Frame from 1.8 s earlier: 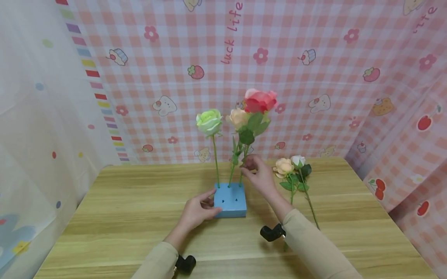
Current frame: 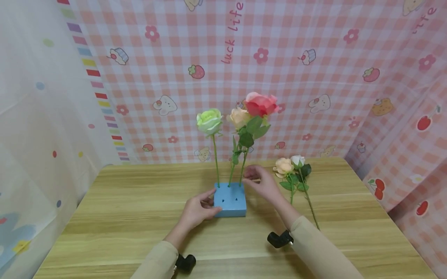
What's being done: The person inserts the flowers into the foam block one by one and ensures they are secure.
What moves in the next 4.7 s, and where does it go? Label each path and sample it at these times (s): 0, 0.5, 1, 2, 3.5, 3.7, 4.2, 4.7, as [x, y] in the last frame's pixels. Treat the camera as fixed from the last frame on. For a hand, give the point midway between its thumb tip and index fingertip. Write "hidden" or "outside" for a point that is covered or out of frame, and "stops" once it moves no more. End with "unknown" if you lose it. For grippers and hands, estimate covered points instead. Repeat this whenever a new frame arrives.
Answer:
right hand: [242, 172] [258, 183] [277, 189] [306, 197] [306, 206] stops

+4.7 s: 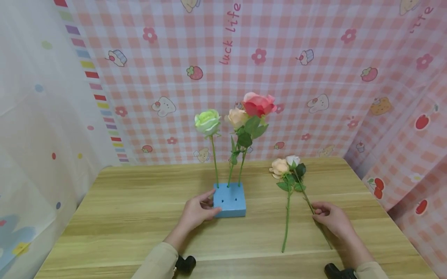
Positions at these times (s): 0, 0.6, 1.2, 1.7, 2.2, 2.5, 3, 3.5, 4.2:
white artificial rose: [302, 187] [296, 185] [303, 173] [300, 162] [298, 151] [294, 148] [283, 148] [268, 148] [241, 144]
right hand: [308, 208] [307, 206] [309, 200] [301, 194] [292, 188] [285, 187] [273, 188] [258, 187] [238, 181]

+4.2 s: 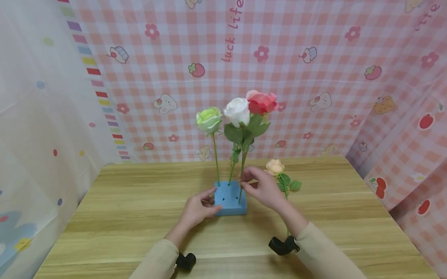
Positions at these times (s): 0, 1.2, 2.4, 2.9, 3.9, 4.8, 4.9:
white artificial rose: [243, 142] [217, 145] [216, 151] stops
right hand: [239, 179] [221, 179] [220, 182] [220, 183] [240, 190] [280, 202] [282, 204]

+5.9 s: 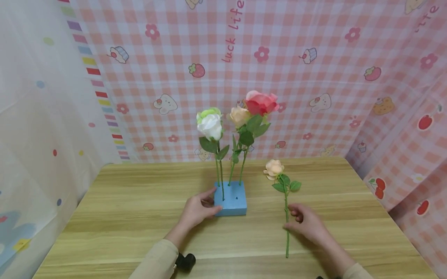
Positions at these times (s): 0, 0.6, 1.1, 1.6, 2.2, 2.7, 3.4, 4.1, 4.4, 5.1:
peach artificial rose: [286, 192] [284, 191] [282, 191] [279, 190] [278, 191] [277, 190] [273, 187] [283, 169] [285, 158] [283, 145]
right hand: [282, 212] [282, 213] [286, 211] [287, 211] [288, 209] [286, 209] [279, 204] [278, 189] [274, 186] [266, 181]

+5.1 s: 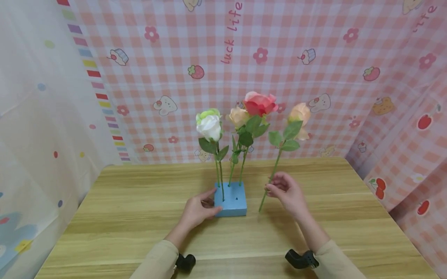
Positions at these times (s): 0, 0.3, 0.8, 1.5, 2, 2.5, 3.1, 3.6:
peach artificial rose: [282, 146] [281, 142] [267, 141] [254, 142] [250, 145] [249, 147] [248, 149] [248, 151]
right hand: [265, 181] [261, 180] [251, 178] [240, 178] [237, 179] [236, 180] stops

